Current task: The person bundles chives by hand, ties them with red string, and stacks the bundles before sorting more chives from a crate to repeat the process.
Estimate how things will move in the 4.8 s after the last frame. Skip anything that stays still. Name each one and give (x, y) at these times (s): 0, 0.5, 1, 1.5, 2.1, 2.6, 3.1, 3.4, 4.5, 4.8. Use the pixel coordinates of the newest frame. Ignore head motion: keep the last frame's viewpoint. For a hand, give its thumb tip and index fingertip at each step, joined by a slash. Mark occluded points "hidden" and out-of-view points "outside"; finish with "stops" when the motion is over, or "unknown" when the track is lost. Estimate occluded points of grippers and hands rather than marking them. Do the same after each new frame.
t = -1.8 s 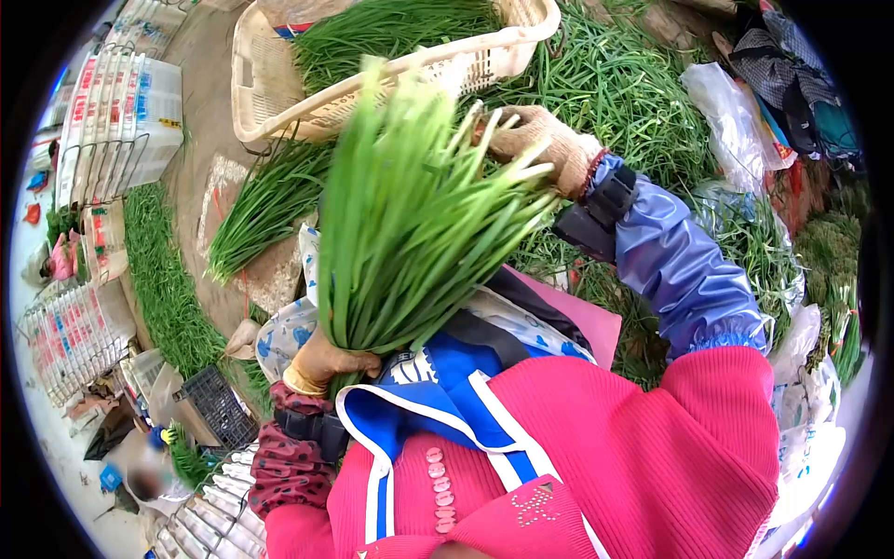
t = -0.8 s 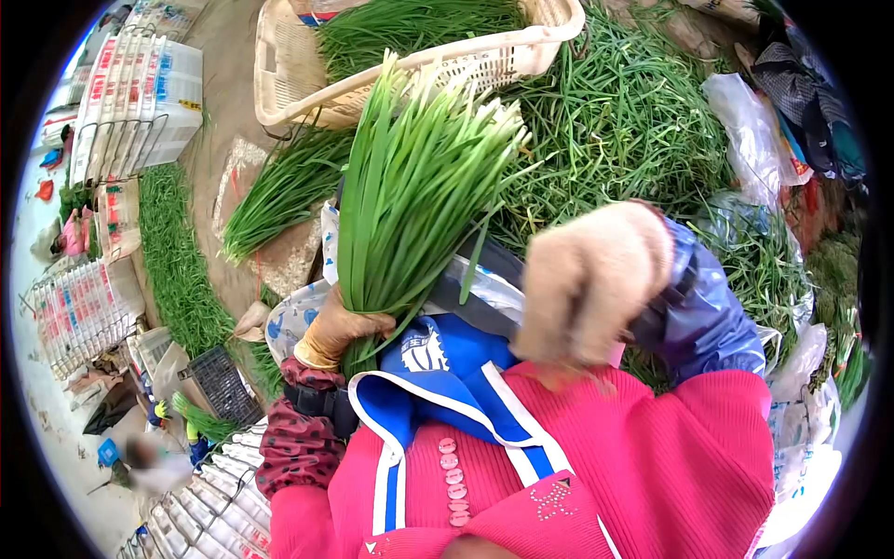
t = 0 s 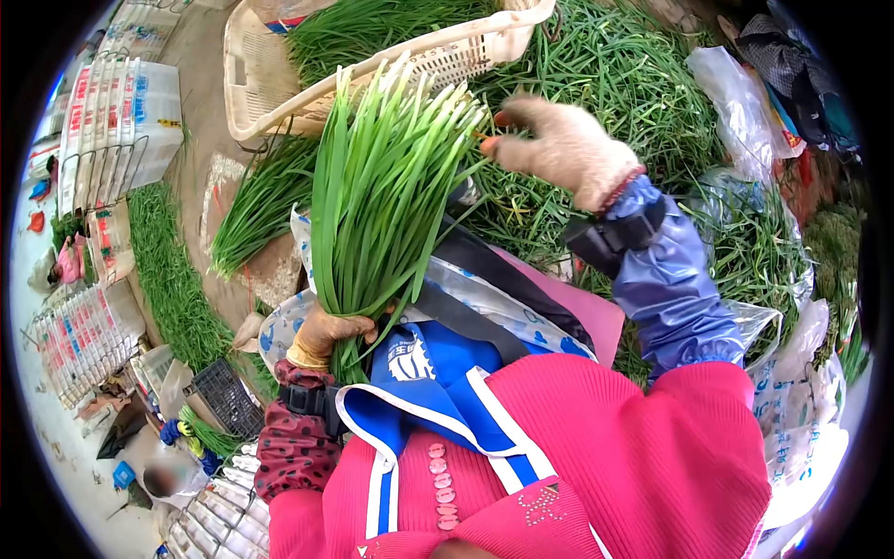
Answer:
large bunch of green chives: (384, 196) (387, 200) (399, 195) (406, 201) (403, 192) (408, 197) (417, 190) (423, 194) (429, 209) (428, 205)
left hand: (371, 326)/(380, 298) (374, 323)/(380, 297) (371, 323)/(374, 294) (370, 320)/(371, 287) (372, 321)/(374, 289) (371, 323)/(373, 286) (373, 322)/(373, 281) (372, 323)/(379, 284) stops
right hand: (493, 142)/(501, 113) (469, 175)/(468, 160) (490, 168)/(477, 164) (548, 142)/(549, 134) (530, 145)/(516, 131) (488, 155)/(470, 100) (577, 102)/(577, 65) (537, 67)/(525, 50) (476, 130)/(451, 104) (519, 85)/(503, 61)

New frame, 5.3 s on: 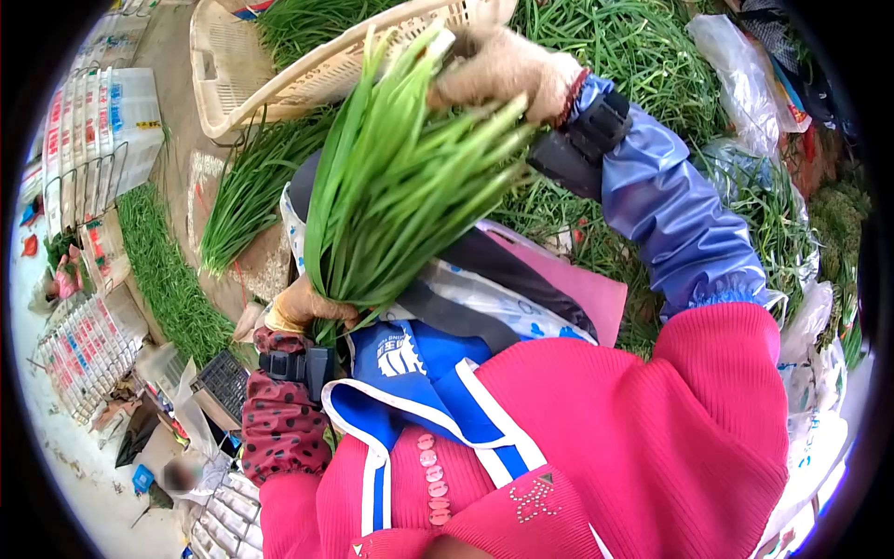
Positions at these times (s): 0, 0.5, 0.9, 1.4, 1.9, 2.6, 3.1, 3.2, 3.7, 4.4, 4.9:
large bunch of green chives: (398, 182) (387, 181) (376, 192) (409, 191) (371, 282) (380, 255) (369, 259) (369, 258) (372, 260) (360, 265) (381, 264)
left hand: (357, 315)/(366, 288) (359, 319)/(364, 294) (359, 320)/(366, 280) (354, 326)/(338, 258) (308, 406)/(270, 330) (381, 336)/(366, 271) (380, 329)/(359, 279) (380, 328)/(360, 279) (379, 329)/(361, 278) (382, 332)/(350, 279) (372, 322)/(359, 275)
right hand: (440, 99)/(413, 65) (535, 161)/(528, 144) (538, 97)/(524, 100) (481, 95)/(432, 108) (342, 83)/(288, 153) (504, 143)/(489, 114) (476, 214)/(468, 161) (479, 213)/(470, 174) (551, 118)/(536, 93) (419, 229)/(421, 216) (556, 300)/(501, 279)

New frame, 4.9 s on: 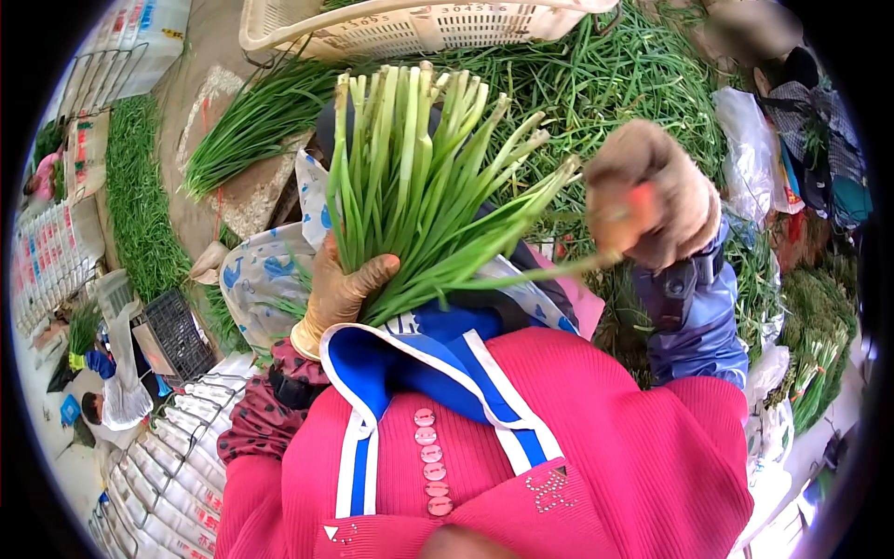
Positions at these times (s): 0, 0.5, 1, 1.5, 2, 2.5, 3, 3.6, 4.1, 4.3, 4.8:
large bunch of green chives: (419, 203) (422, 196) (414, 197) (404, 194) (418, 201) (408, 192) (409, 190) (381, 182) (391, 181) (408, 179) (411, 185)
left hand: (396, 258)/(386, 211) (392, 252)/(387, 210) (381, 246)/(386, 208) (350, 232)/(367, 202) (363, 222)/(384, 202) (345, 211)/(372, 202) (380, 236)/(379, 193) (336, 206)/(339, 177) (351, 214)/(355, 191) (368, 214)/(376, 193) (352, 201)/(366, 182)
right hand: (650, 240)/(591, 221) (546, 180)/(547, 118) (565, 119)/(554, 103) (704, 71)/(700, 50) (433, 129)/(400, 58) (451, 60)/(425, 9) (460, 18)/outside (439, 109)/(440, 72) (571, 14)/outside (428, 36)/outside (595, 129)/(582, 107)

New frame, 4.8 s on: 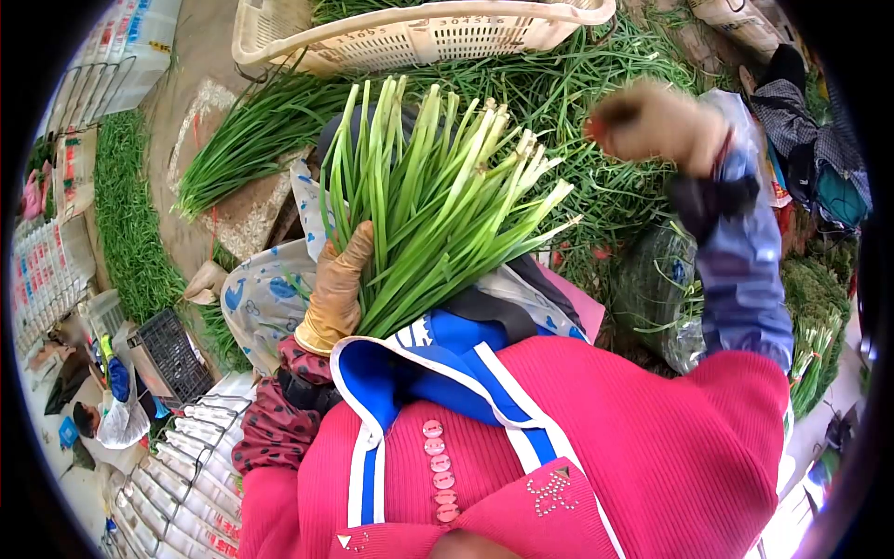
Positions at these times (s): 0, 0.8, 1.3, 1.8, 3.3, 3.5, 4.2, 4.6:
large bunch of green chives: (426, 207) (420, 213) (438, 208) (414, 232) (468, 34) (312, 113) (311, 137) (230, 93)
left hand: (369, 225)/(379, 203) (365, 228)/(380, 210) (375, 212)/(407, 202) (356, 170)/(379, 127) unknown
right hand: (604, 148)/(589, 125) (592, 128)/(592, 114) (570, 196)/(506, 95) (519, 158)/(441, 74) unknown

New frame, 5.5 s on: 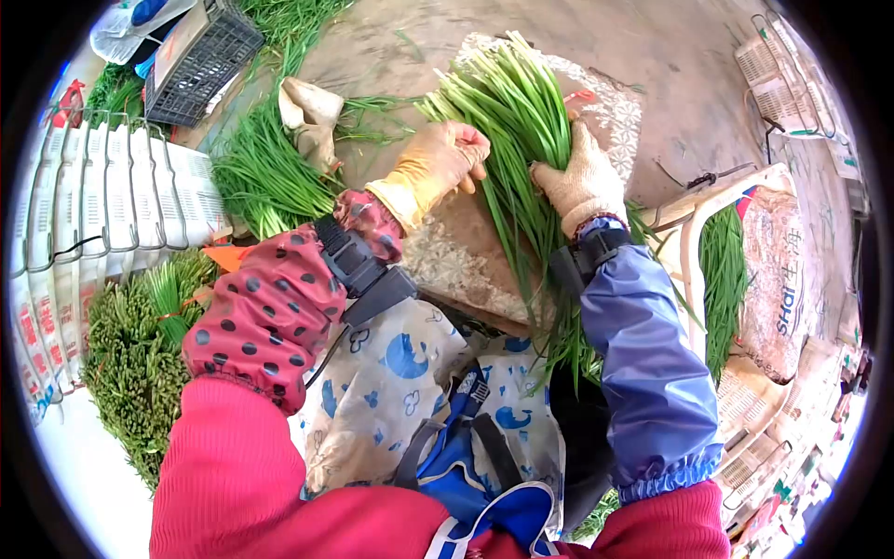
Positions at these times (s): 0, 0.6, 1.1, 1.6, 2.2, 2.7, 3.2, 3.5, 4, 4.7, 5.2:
large bunch of green chives: (524, 147) (526, 141) (571, 193) (542, 226) (595, 258) stops
handful of untrimmed green chives: hidden hidden hidden hidden hidden (653, 281) (654, 286) (670, 289) (718, 346) (783, 390) (742, 497)
left hand: (493, 151)/(486, 155) (490, 133)/(483, 144) outside (559, 142)/(559, 121) (590, 153)/(582, 135) (589, 155)/(578, 137) (589, 153)/(578, 136) (590, 156)/(579, 137) (585, 166)/(588, 140) (573, 144)/(573, 127) (658, 259)/(673, 215)
right hand: (541, 168)/(574, 129) (545, 167)/(580, 123) (558, 177)/(580, 148) (644, 210)/(642, 167) (681, 293)/(690, 256) (650, 265)/(665, 242) (644, 281)/(636, 251) (665, 279)/(658, 267) (724, 314)/(722, 304) (837, 357)/(839, 353) (763, 498)/(771, 489)

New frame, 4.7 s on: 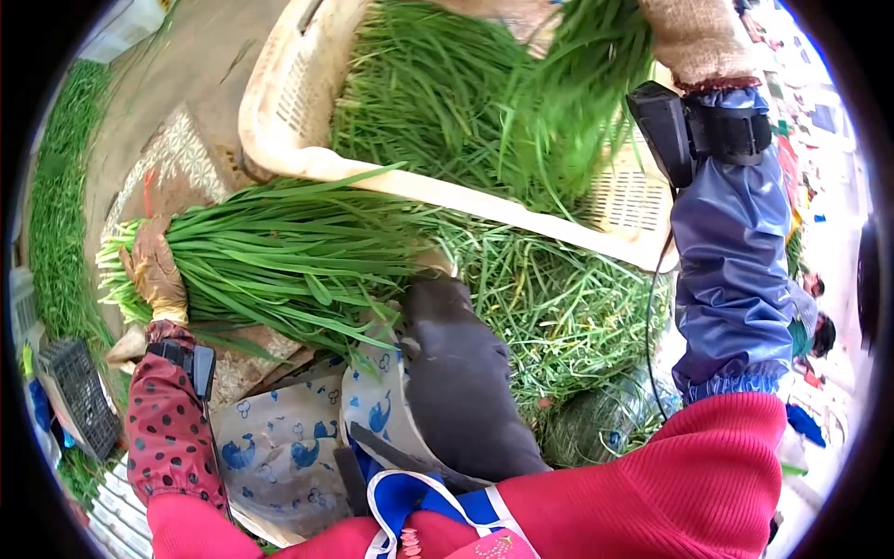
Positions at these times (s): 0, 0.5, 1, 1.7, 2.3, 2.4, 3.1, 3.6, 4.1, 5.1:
handful of untrimmed green chives: (580, 84) (704, 295) (650, 530) (720, 389) (595, 283) (627, 285) (696, 425) (577, 525) (595, 508) (515, 501)
left hand: (160, 238)/(157, 221) (207, 262)/(180, 219) (671, 513)/(684, 454) (681, 413)/(696, 365) (566, 306)/(578, 278) (578, 327)/(570, 280) (630, 455)/(616, 440) (623, 500)/(626, 490) outside/(535, 545) outside/(480, 535)
right hand: outside (753, 263)/(755, 238) outside (718, 430)/(738, 393) (598, 323)/(601, 292) (611, 295)/(612, 277) (695, 428)/(697, 408) outside (671, 451)/(646, 411) (698, 387)/(687, 386)

